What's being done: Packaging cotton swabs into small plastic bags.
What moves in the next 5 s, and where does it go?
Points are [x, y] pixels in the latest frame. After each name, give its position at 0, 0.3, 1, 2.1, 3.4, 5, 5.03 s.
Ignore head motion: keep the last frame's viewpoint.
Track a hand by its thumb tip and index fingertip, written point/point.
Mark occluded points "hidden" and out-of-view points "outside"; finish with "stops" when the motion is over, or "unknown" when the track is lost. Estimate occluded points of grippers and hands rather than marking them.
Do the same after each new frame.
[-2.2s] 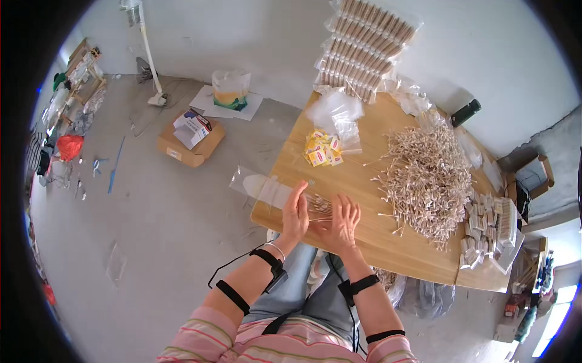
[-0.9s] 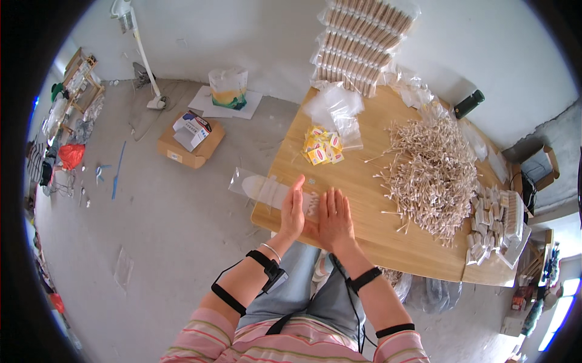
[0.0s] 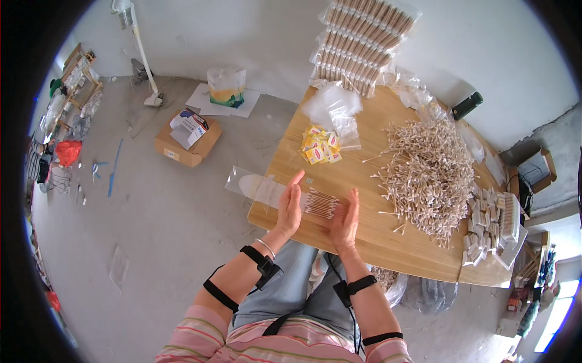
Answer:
single cotton swab: hidden hidden hidden hidden [348, 251] [363, 279] [363, 279]
left hand: [294, 183]/[301, 172] [305, 189]/[307, 175] [293, 178]/[298, 164] [288, 192]/[292, 179] [344, 248]/[346, 258] [363, 268]/[369, 267] [363, 269]/[370, 267]
right hand: [326, 208]/[346, 189] [337, 199]/[342, 185] [336, 200]/[341, 188] [323, 208]/[324, 200] [350, 262]/[341, 264] [364, 284]/[355, 285] [362, 285]/[355, 285]

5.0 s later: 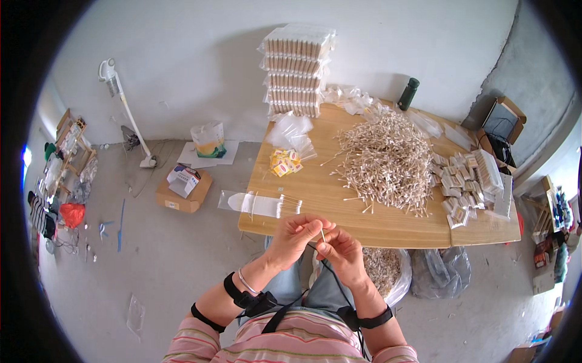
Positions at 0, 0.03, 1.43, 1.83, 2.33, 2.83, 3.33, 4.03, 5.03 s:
left hand: [318, 224]/[327, 226] [318, 224]/[327, 226] [318, 224]/[330, 231] [318, 230]/[326, 238] [319, 231]/[330, 232] [308, 235]/[314, 235] [279, 229]/[280, 229] [269, 195]/[274, 188] unknown
right hand: [325, 239]/[319, 243] [324, 240]/[319, 244] [325, 242]/[315, 244] [325, 242]/[319, 245] [331, 237]/[322, 245] [325, 239]/[316, 251] [306, 229]/[306, 230] [302, 209]/[298, 201] [282, 234]/[294, 207]

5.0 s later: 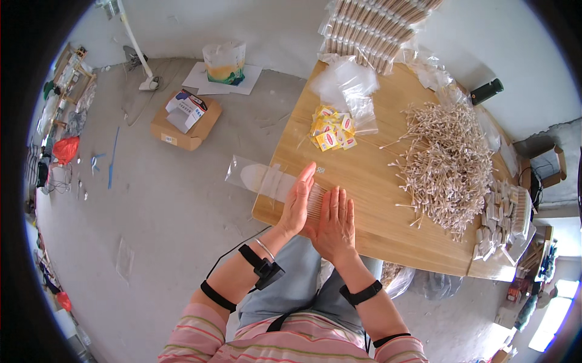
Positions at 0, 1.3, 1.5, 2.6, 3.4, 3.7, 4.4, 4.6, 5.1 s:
right hand: [306, 223]/[331, 191] [317, 211]/[345, 181] [314, 213]/[341, 180] [334, 196]/[337, 180] [302, 219]/[332, 188] [301, 221]/[332, 186] [307, 218]/[331, 184] stops

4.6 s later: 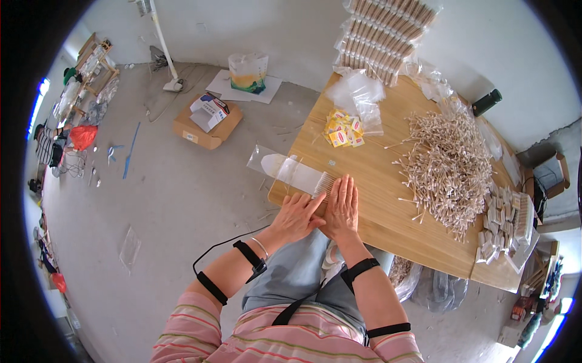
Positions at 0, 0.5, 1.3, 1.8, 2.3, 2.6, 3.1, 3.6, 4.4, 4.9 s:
bunch of cotton swabs: [327, 188] [327, 187] [328, 186] [328, 186] [329, 186] [331, 187] [330, 186] [324, 191] [319, 188] [308, 183]
left hand: [324, 222]/[322, 195] [327, 218]/[323, 192] [330, 212]/[326, 187] [332, 208]/[326, 183] [333, 205]/[327, 181] [334, 203]/[327, 179] [329, 192]/[326, 176] [328, 172]/[328, 162] [310, 178]/[317, 165] unknown

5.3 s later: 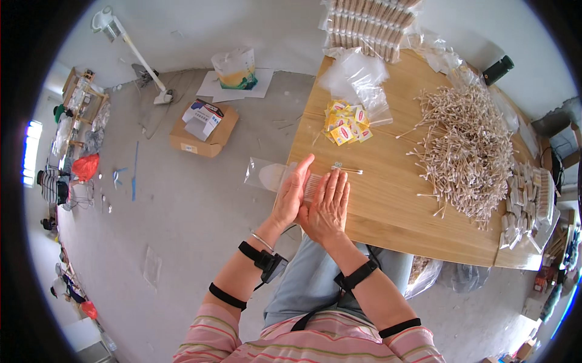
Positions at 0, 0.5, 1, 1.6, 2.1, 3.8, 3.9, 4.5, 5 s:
bunch of cotton swabs: [312, 187] [312, 186] [297, 181] [291, 180] [295, 182] [306, 185] stops
right hand: [305, 204]/[329, 175] [303, 208]/[323, 179] [291, 204]/[312, 174] [284, 200]/[304, 171] [287, 203]/[307, 175] [300, 201]/[322, 173] [300, 202]/[322, 173] [299, 208]/[322, 179] [297, 209]/[318, 180]

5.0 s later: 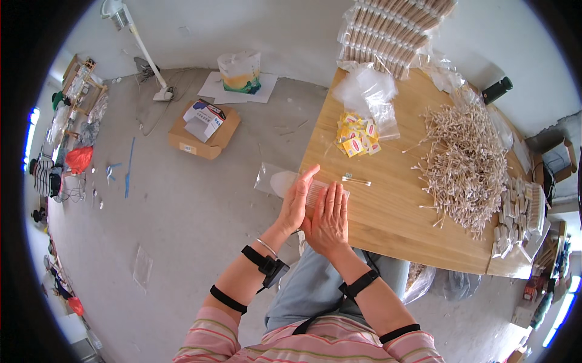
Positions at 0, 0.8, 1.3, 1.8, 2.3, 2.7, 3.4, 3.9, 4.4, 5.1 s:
bunch of cotton swabs: [316, 194] [301, 189] [294, 188] [294, 188] [315, 193] [320, 195] [324, 195] [332, 195] [324, 196] [317, 195]
left hand: [300, 182]/[312, 166] [285, 199]/[294, 173] [285, 200]/[294, 174] [284, 198]/[292, 169] [293, 197]/[292, 174] [306, 198]/[308, 182] [321, 204]/[320, 184] [327, 204]/[327, 180] [306, 183]/[310, 169] [299, 185]/[309, 166]
right hand: [303, 217]/[325, 188] [292, 212]/[313, 184] [285, 210]/[305, 181] [294, 206]/[308, 181] [312, 216]/[331, 189] [318, 213]/[335, 187] [333, 213]/[342, 185] [341, 219]/[344, 211] [337, 209]/[338, 198] [329, 200]/[328, 182]

